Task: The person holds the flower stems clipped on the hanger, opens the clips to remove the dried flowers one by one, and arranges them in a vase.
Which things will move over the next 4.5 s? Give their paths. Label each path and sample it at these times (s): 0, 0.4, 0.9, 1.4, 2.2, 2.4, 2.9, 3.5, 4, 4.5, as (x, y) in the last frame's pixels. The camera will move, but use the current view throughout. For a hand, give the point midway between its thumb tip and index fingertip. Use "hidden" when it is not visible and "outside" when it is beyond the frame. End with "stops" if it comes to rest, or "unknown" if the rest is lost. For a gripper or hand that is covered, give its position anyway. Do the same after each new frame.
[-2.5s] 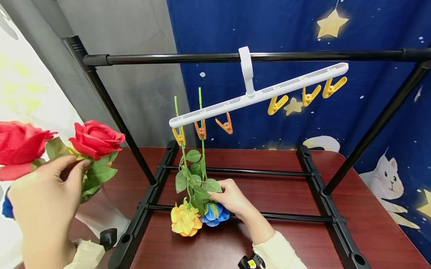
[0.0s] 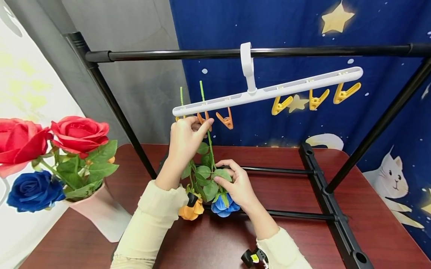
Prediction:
light blue rose: (224, 200) (222, 200) (230, 197) (254, 209) (290, 228) (286, 229) (279, 231) (275, 233) (270, 233) (263, 215)
white clip hanger: (256, 94) (257, 96) (265, 98) (265, 99) (258, 98) stops
orange clip: (204, 119) (205, 119) (206, 118) (207, 116) (204, 127) stops
left hand: (207, 125) (206, 124) (208, 124) (208, 125) (219, 175) (228, 187) (235, 206) (228, 214) (221, 216) (210, 208)
right hand: (210, 172) (211, 172) (218, 168) (237, 183) (263, 207) (259, 209) (247, 215) (239, 218) (237, 217) (254, 193)

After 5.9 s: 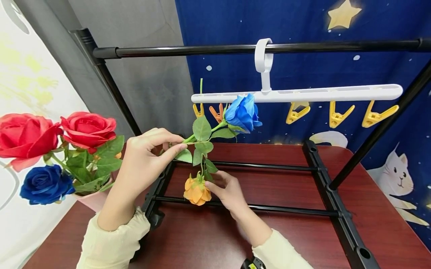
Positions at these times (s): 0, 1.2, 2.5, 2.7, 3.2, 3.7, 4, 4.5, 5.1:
light blue rose: (234, 118) (230, 118) (204, 96) (200, 95) (183, 78) (145, 64) (134, 79) (139, 101) (127, 99)
yellow rose: (198, 186) (189, 175) (194, 167) (184, 171) (183, 178) (184, 179) (186, 179) (190, 182) (194, 183)
left hand: (181, 146) (177, 148) (147, 133) (145, 132) (127, 124) (108, 121) (102, 135) (106, 146) (101, 122)
right hand: (202, 179) (195, 168) (200, 158) (193, 160) (189, 168) (189, 169) (188, 169) (190, 171) (191, 173)

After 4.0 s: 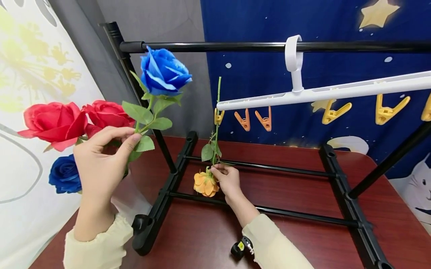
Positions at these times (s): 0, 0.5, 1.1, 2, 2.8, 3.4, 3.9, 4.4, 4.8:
light blue rose: (161, 79) (164, 100) (155, 99) (131, 99) (108, 116) (117, 132) (125, 140) stops
yellow rose: (207, 179) (209, 182) (212, 183) (213, 185) (213, 186) (215, 186) (217, 186) stops
left hand: (131, 132) (133, 143) (131, 120) (122, 117) (100, 136) (105, 147) (106, 156) unknown
right hand: (208, 168) (209, 170) (211, 172) (212, 174) (212, 176) (213, 177) (214, 176) stops

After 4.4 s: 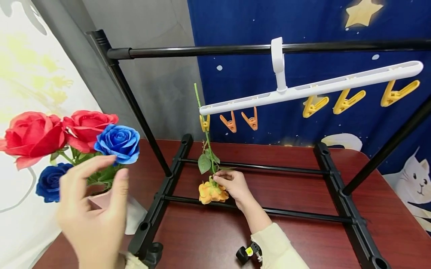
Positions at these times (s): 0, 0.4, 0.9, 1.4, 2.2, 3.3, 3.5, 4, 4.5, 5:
yellow rose: (213, 188) (215, 188) (216, 188) (216, 189) (217, 195) (260, 205) (267, 206) (272, 211) (264, 217) (259, 219)
white clip hanger: (286, 93) (286, 93) (286, 93) (286, 93) (286, 96) (276, 98) stops
yellow clip: (205, 123) (205, 123) (205, 123) (205, 122) (204, 116) (192, 116) stops
right hand: (210, 178) (211, 178) (212, 178) (211, 179) (213, 177) (242, 189) (248, 190) (249, 195) (240, 200) (237, 202)

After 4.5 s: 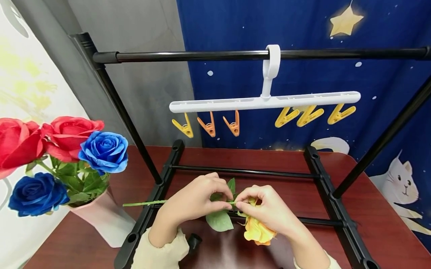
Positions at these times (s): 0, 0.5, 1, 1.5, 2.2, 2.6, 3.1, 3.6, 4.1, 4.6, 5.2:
yellow rose: (256, 223) (252, 225) (258, 223) (251, 185) (230, 127) (201, 115) (166, 118) (163, 126) (144, 129) (132, 139) (130, 135)
left hand: (229, 207) (224, 209) (224, 210) (210, 182) (184, 139) (158, 128) (131, 131) (126, 141) (111, 145) (103, 162) (108, 144)
right hand: (231, 206) (229, 209) (247, 189) (228, 197) (175, 212) (143, 215) (119, 211) (114, 215) stops

